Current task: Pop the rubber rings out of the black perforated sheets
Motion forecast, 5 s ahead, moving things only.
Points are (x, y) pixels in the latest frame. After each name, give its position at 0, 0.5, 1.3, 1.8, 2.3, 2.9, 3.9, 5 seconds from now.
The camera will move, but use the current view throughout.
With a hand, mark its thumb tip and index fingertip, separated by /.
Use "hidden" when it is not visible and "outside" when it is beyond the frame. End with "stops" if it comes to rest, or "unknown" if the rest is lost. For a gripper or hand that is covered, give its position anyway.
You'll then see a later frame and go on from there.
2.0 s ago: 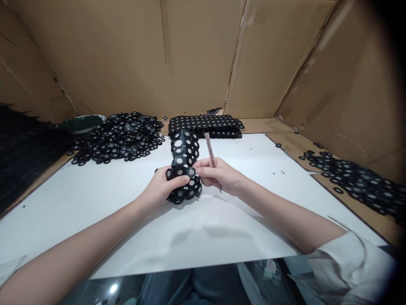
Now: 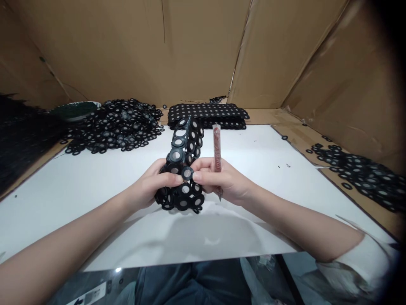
black perforated rubber sheet: (182, 166) (183, 166) (186, 170) (175, 162) (177, 160) (175, 159) (174, 153) (175, 163)
pink pen-shaped pick tool: (218, 159) (218, 160) (210, 160) (288, 103) (266, 120) (229, 148) (236, 152) (222, 182)
small black rubber ring: (187, 173) (188, 173) (196, 176) hidden hidden hidden hidden hidden
left hand: (184, 178)/(192, 174) (187, 179)/(188, 178) (189, 181)/(193, 182) (181, 159)/(179, 159) (180, 156)/(181, 154) (169, 144)/(180, 152) (175, 150)/(179, 149) (185, 158)/(184, 158)
right hand: (191, 178)/(193, 177) (193, 177)/(193, 176) (204, 179)/(204, 176) (268, 110)/(276, 115) unknown

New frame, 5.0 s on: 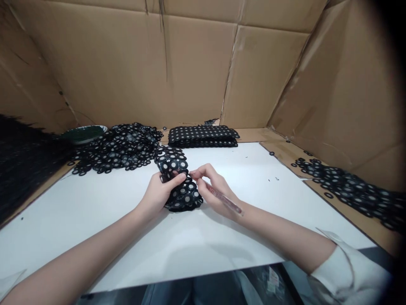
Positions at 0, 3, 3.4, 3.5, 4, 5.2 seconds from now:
black perforated rubber sheet: (179, 180) (192, 190) (189, 188) (185, 188) (173, 179) (193, 178)
pink pen-shaped pick tool: (219, 195) hidden (309, 149) (289, 149) (217, 179) (221, 165)
left hand: (187, 175)/(186, 175) (185, 177)/(188, 179) (183, 175)/(178, 177) (180, 173)/(175, 175) (161, 160)/(158, 164) (168, 174)/(164, 170)

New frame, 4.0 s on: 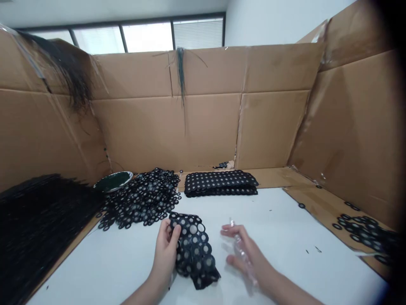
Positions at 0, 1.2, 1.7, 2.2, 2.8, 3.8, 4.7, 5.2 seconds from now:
black perforated rubber sheet: (193, 249) (213, 242) (211, 243) (211, 242) (213, 236) stops
pink pen-shaped pick tool: (242, 252) (243, 225) (214, 220) (214, 227) (206, 238) (212, 228) (211, 228) (205, 233)
left hand: (181, 225)/(178, 227) (187, 237)/(183, 230) (187, 236)/(182, 233) (188, 236)/(181, 233) (189, 239)/(184, 237) (178, 225)/(176, 225) (179, 226)/(177, 223) (180, 227)/(178, 225)
right hand: (228, 256)/(230, 237) (232, 221)/(239, 219) (196, 222)/(195, 227) (197, 229)/(198, 227) (195, 235)/(194, 235) (198, 229)/(202, 227) (193, 232)/(198, 231) (197, 233)/(193, 235)

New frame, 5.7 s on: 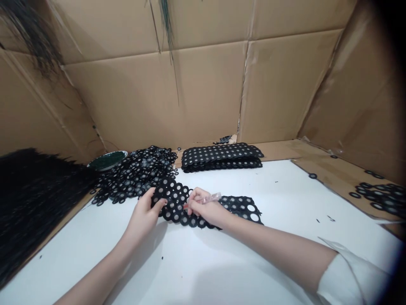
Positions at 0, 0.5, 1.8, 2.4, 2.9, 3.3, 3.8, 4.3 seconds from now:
pink pen-shaped pick tool: (205, 200) (208, 195) (211, 193) (209, 198) (201, 202) (197, 203) (203, 201) (208, 198)
left hand: (169, 199)/(167, 196) (167, 204)/(166, 197) (167, 213)/(166, 200) (170, 202)/(164, 202) (172, 201)/(169, 201) (178, 207)/(180, 205) (167, 199)/(165, 195) (167, 200)/(164, 201)
right hand: (190, 204)/(191, 202) (196, 197)/(197, 196) (199, 193)/(201, 192) (196, 197)/(197, 197) (193, 201)/(194, 199) (190, 199)/(192, 202) (191, 198)/(192, 205) (197, 200)/(190, 202)

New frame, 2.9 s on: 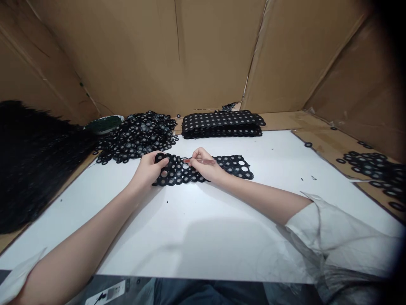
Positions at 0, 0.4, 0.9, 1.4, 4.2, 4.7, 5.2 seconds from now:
pink pen-shaped pick tool: (200, 162) (196, 162) (202, 161) (206, 159) (201, 167) (202, 167) (204, 171)
left hand: (173, 159)/(170, 160) (179, 163)/(181, 163) (168, 158)/(166, 156) (168, 160)/(165, 160) unknown

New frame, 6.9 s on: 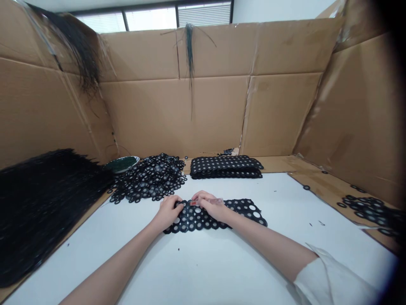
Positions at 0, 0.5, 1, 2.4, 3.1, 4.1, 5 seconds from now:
pink pen-shaped pick tool: (208, 202) (202, 213) (210, 198) (207, 211) (211, 207) (206, 208) (214, 201)
left hand: (182, 203)/(183, 205) (180, 204)/(183, 205) (180, 202)/(183, 200) (180, 200)/(183, 203) (179, 199)/(177, 205) (181, 195)/(180, 200) (177, 194)/(173, 200)
right hand: (200, 199)/(200, 207) (194, 206)/(196, 213) (203, 197)/(205, 209) (196, 206)/(197, 219) (202, 207)/(204, 221) (196, 204)/(202, 215) (205, 197)/(204, 205)

